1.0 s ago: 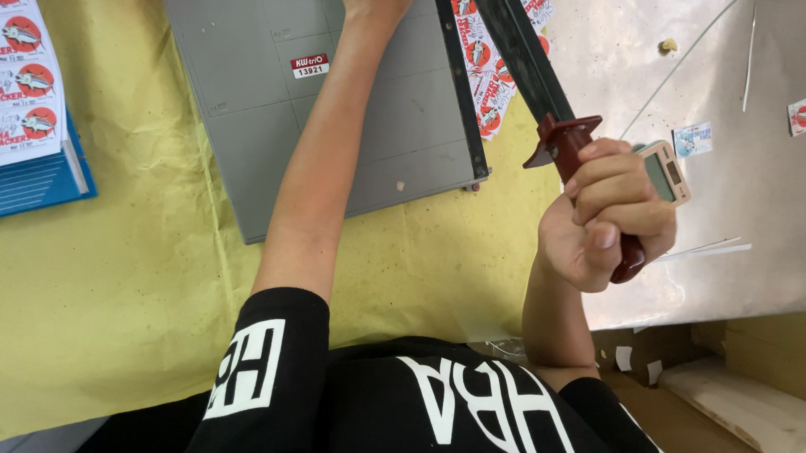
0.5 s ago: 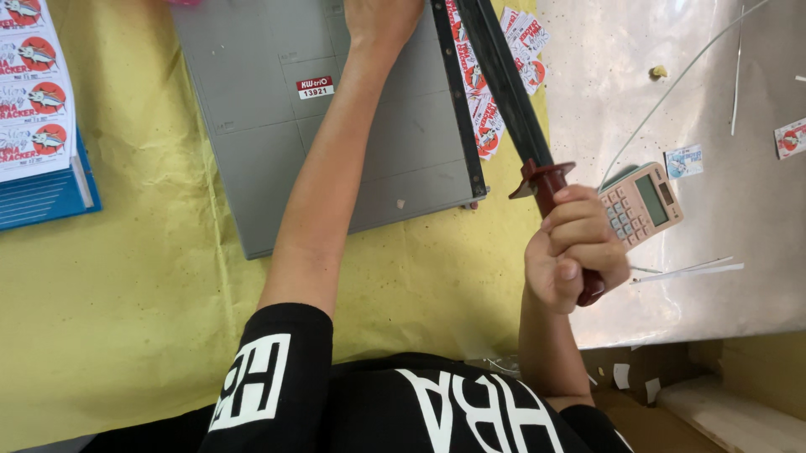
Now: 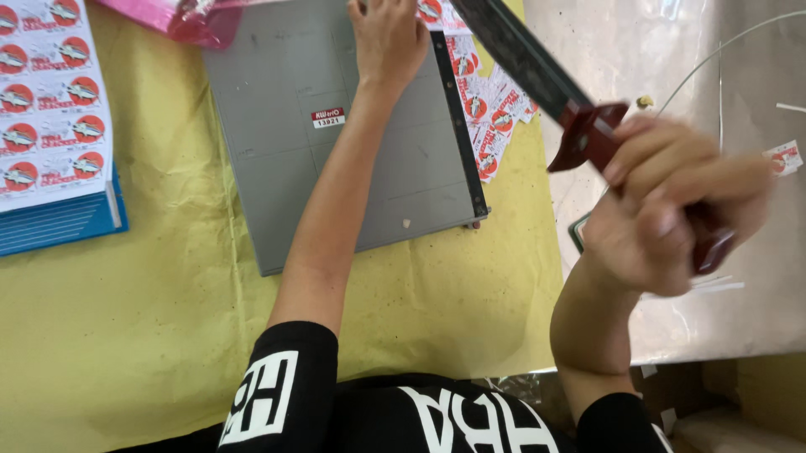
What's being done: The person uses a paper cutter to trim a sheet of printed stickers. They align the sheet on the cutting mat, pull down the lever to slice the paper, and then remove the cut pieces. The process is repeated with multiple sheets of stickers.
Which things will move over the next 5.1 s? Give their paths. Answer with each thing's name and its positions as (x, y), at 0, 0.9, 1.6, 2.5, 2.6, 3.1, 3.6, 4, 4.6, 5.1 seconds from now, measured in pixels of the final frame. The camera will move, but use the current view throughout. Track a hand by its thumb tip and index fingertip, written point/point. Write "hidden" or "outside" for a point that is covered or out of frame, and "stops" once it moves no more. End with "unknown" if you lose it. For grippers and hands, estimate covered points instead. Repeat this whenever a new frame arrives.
paper cutter lever with red handle: (564, 103) (571, 81) (577, 97) (572, 103) (572, 103) (572, 103) (570, 113) (560, 123) (534, 136) (501, 142)
printed sticker sheet: (48, 101) outside (358, 149) (325, 135) (325, 134) (357, 115) (351, 87) (338, 74) (333, 68) (333, 69)
pile of cut stickers: (491, 107) (491, 107) (491, 107) (687, 75) (691, 90) stops
right hand: (655, 207)/(660, 198) (696, 158)/(680, 170) (662, 228)/(704, 170) (504, 117)/(507, 92) (490, 151)/(492, 128) (571, 138)/(653, 80) (693, 296)/(692, 254) (641, 254)/(649, 243) (593, 273)/(596, 269) (540, 288)/(545, 288)

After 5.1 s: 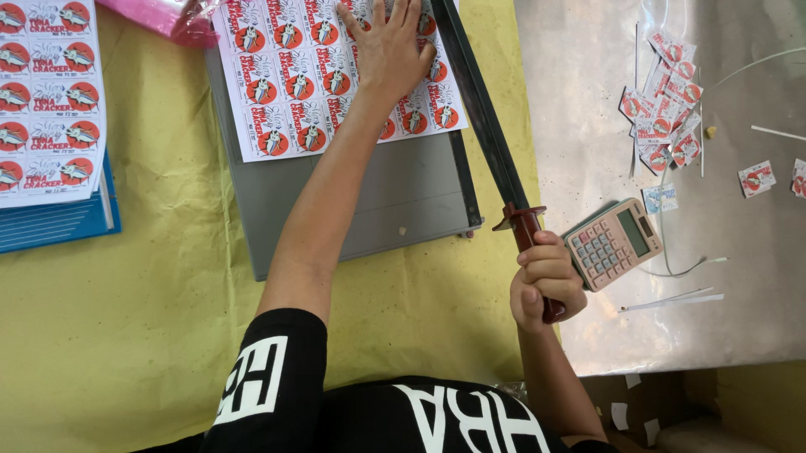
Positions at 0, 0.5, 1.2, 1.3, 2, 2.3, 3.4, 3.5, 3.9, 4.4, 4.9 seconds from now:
paper cutter lever with red handle: (494, 148) (488, 159) (562, 127) (562, 129) (545, 128) (540, 130) (495, 149) (492, 150) (488, 156) (490, 159) (531, 140)
printed sticker sheet: (340, 69) (340, 73) (356, 129) (357, 132) (374, 89) (377, 88) (378, 88) (377, 86) (379, 88) (380, 87) (356, 118)
left hand: (426, 44)/outside (426, 47)/outside (424, 115)/(410, 63) (407, 80)/(393, 30) (425, 38)/outside (424, 36)/outside (427, 33)/outside (426, 35)/outside (427, 36)/outside (430, 32)/outside (433, 88)/(410, 31)
right hand: (530, 286)/(534, 287) (511, 286)/(518, 289) (678, 260)/(649, 229) (677, 244)/(652, 228) (624, 231)/(616, 233) (614, 238)/(611, 237) (520, 282)/(527, 281) (516, 282)/(523, 280) (507, 282)/(514, 280) (501, 277)/(509, 269) (604, 283)/(603, 242)

